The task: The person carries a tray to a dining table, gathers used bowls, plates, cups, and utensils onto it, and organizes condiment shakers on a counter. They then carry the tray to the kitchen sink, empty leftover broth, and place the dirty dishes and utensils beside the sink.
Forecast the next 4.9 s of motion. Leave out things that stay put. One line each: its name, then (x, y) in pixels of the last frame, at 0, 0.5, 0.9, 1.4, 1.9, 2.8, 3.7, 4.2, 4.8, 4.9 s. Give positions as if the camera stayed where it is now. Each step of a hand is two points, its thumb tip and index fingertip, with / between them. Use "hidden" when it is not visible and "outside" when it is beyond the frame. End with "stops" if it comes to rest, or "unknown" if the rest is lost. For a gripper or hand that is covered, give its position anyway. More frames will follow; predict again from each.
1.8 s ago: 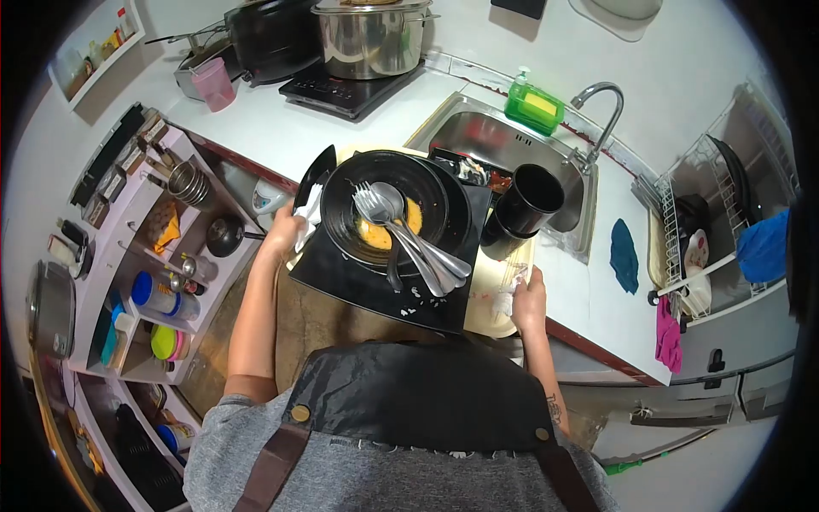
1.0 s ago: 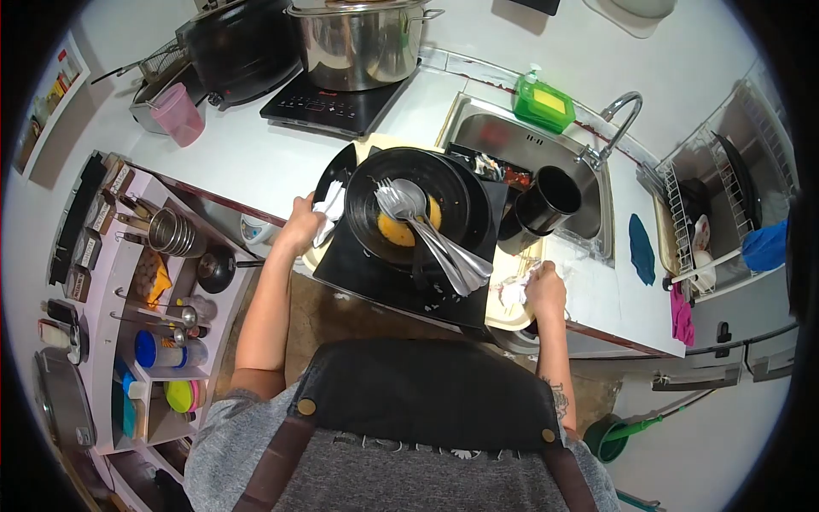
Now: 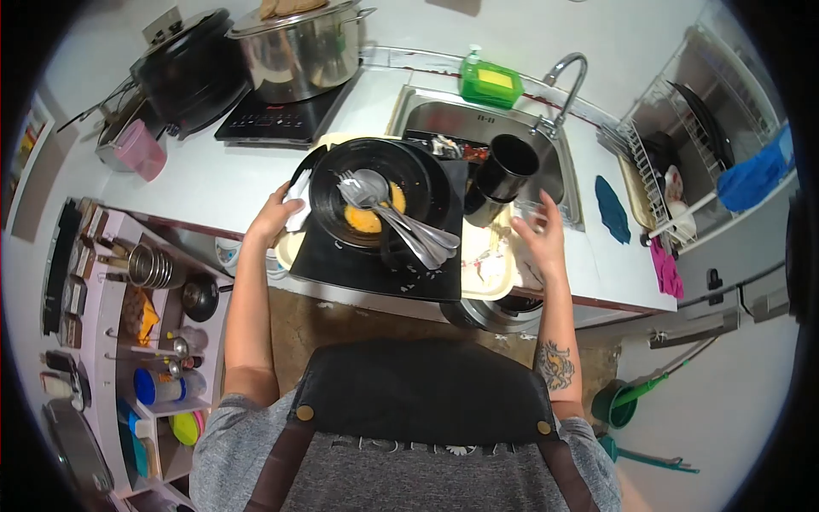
stack of black cups: (499, 179) (519, 175) (608, 155) (606, 137) stops
black ribbed bowl: (370, 192) (370, 192) (370, 192) (370, 192) (370, 192) (378, 192) (385, 198) (389, 197) (359, 183) (348, 180)
bunch of forks, spoons and black ladles: (398, 219) (398, 219) (398, 219) (398, 219) (391, 213) (395, 200) (425, 167) (443, 185) (469, 163) (461, 165)
left hand: (303, 203)/(298, 185) (259, 213)/(253, 199) (265, 272)/(252, 259) (283, 315)/(263, 299) (337, 232)/(312, 218) (352, 216)/(346, 207) (352, 220)/(358, 221) (341, 216)/(336, 198) (307, 194)/(306, 176) (295, 196)/(295, 177)
right hand: (513, 221)/(542, 194) (501, 189)/(529, 161) (598, 154)/(615, 150) (600, 136)/(630, 139) (424, 254)/(425, 217) (405, 230)/(399, 204) (455, 171)/(446, 156) (462, 206)/(455, 196) (466, 186)/(474, 178) (462, 188)/(471, 177)

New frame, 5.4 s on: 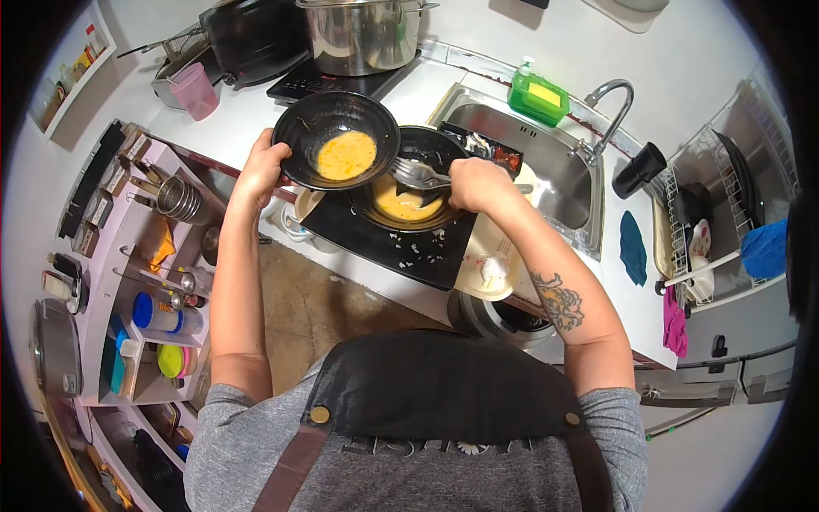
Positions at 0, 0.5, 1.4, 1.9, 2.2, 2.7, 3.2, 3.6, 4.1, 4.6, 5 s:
black ribbed bowl: (335, 141) (342, 138) (416, 139) (495, 134) (605, 237) (631, 271) stops
bunch of forks, spoons and black ladles: (448, 182) (475, 164) (509, 179) (580, 178) (628, 242) (637, 279) stops
wooden chopsticks with paper wrappers: (499, 256) (499, 256) (499, 256) (499, 256) (499, 256) (499, 256) (499, 256) (499, 256) (516, 214) (506, 223) (506, 225)
left hand: (287, 148)/(290, 132) (294, 148)/(298, 132) (371, 155)/(382, 114) (435, 124)/(422, 94) (581, 227)/(573, 210) (616, 270)/(613, 253) (569, 229)/(570, 207) (387, 231)/(389, 211) (360, 221)/(366, 206) (367, 203)/(364, 184) (377, 201)/(349, 175)
right hand: (465, 193)/(464, 187) (493, 165)/(492, 163) (494, 190)/(497, 191) (572, 191)/(575, 195) (628, 265)/(631, 263) (642, 298)/(644, 285) (624, 265)/(631, 240) (489, 263)/(487, 240) (495, 235)/(507, 221) (500, 219)/(511, 206) (504, 220)/(511, 208)

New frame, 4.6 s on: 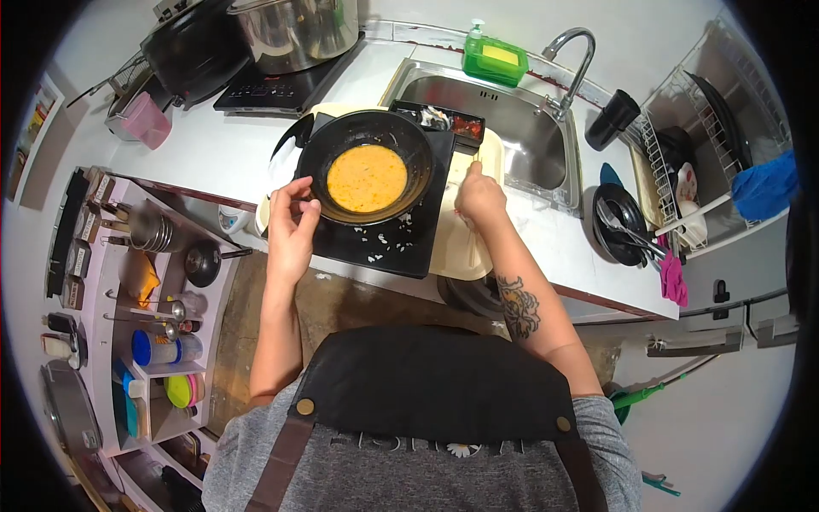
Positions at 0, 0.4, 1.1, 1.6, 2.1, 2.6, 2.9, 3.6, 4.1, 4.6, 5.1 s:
black ribbed bowl: (366, 168) (366, 167) (367, 167) (381, 164) (438, 174) (509, 185) (544, 215) (518, 340) (509, 295) (505, 289) (518, 337)
wooden chopsticks with paper wrappers: (475, 195) (475, 197) (573, 336) (543, 344) (536, 306) hidden hidden hidden hidden hidden hidden
left hand: (316, 203)/(311, 184) (325, 199)/(296, 177) (328, 198)/(330, 177) (341, 198)/(345, 182) (399, 212)/(394, 189) (479, 216)/(473, 191) (517, 243)/(507, 211) (490, 361)/(487, 323) (491, 291)/(482, 295) (470, 311)/(470, 316) (489, 352)/(492, 353)
right hand: (466, 192)/(476, 176) (470, 192)/(476, 178) (575, 346)/(573, 331) (545, 353)/(541, 347) (540, 306)/(538, 303) (534, 308)/(530, 302) (549, 322)/(541, 318) (548, 383)/(546, 378) (536, 323)/(537, 315) (530, 311)/(532, 304) (547, 380)/(546, 375)

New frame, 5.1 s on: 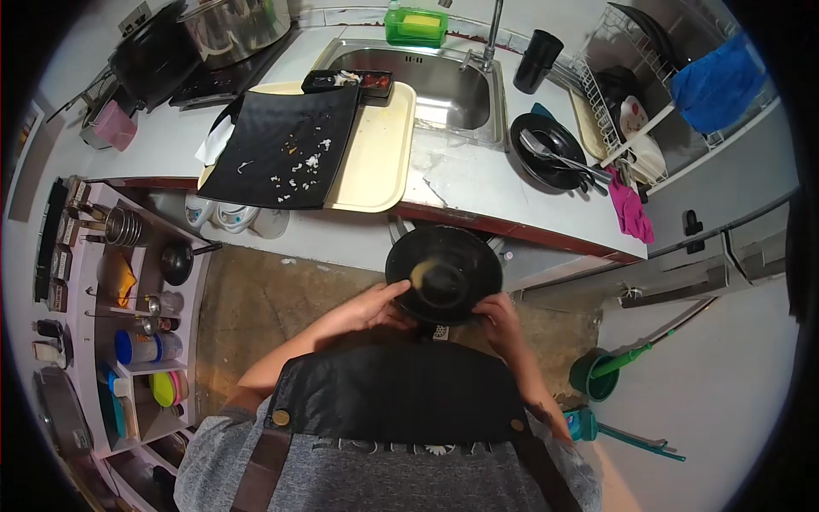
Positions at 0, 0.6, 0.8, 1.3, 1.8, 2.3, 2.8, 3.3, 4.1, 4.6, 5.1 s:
black ribbed bowl: (443, 274) (458, 161) (451, 147) (515, 153) (542, 163) stops
bunch of forks, spoons and black ladles: (563, 159) (563, 159) (563, 159) (567, 138) (552, 153) (541, 147) stops
black rectangular sauce dish: (348, 83) (348, 83) (348, 83) (348, 83) (348, 83) (348, 83) (345, 81) (406, 54) (435, 105) (422, 98) (403, 87)
left hand: (407, 287)/(417, 293) (426, 181)/(438, 187) (424, 159)/(428, 153) (496, 157)/(489, 137) (317, 118)/(314, 119) (214, 180)/(213, 176) (218, 180)/(217, 169) (219, 181)/(218, 170) (227, 166)/(229, 165) (234, 172)/(242, 164) (219, 162)/(212, 162)
right hand: (483, 319)/(478, 311) (561, 178)/(557, 183) (563, 178)/(556, 178) (588, 159)/(580, 157) (585, 167)/(582, 159) (519, 103)/(530, 87) (367, 102)/(365, 69) (410, 81)/(433, 68) (438, 137)/(460, 122) (384, 71)/(398, 82) (344, 137)/(347, 132)

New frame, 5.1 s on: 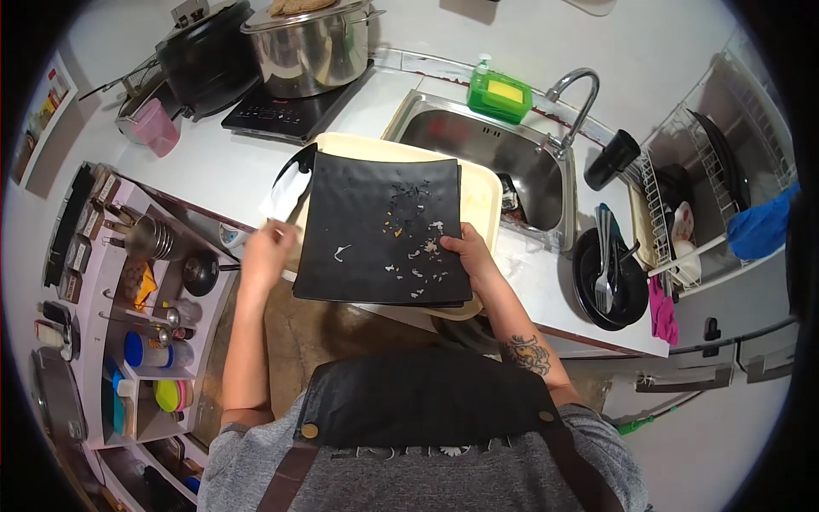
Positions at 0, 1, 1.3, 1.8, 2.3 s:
black square plates: (384, 229) (494, 172) (451, 215) (417, 212) (420, 273)
black boat-shaped napkin holder: (290, 187) (307, 197) (307, 203) (292, 218) (349, 339)
left hand: (298, 235)/(286, 228) (265, 206)/(265, 193) (266, 218)/(273, 218) (248, 243)/(259, 234) (283, 372)/(302, 347)
right hand: (442, 237)/(443, 228) (544, 206)/(548, 196) (507, 233)/(509, 219) (475, 225)/(474, 218) (401, 334)/(353, 261)

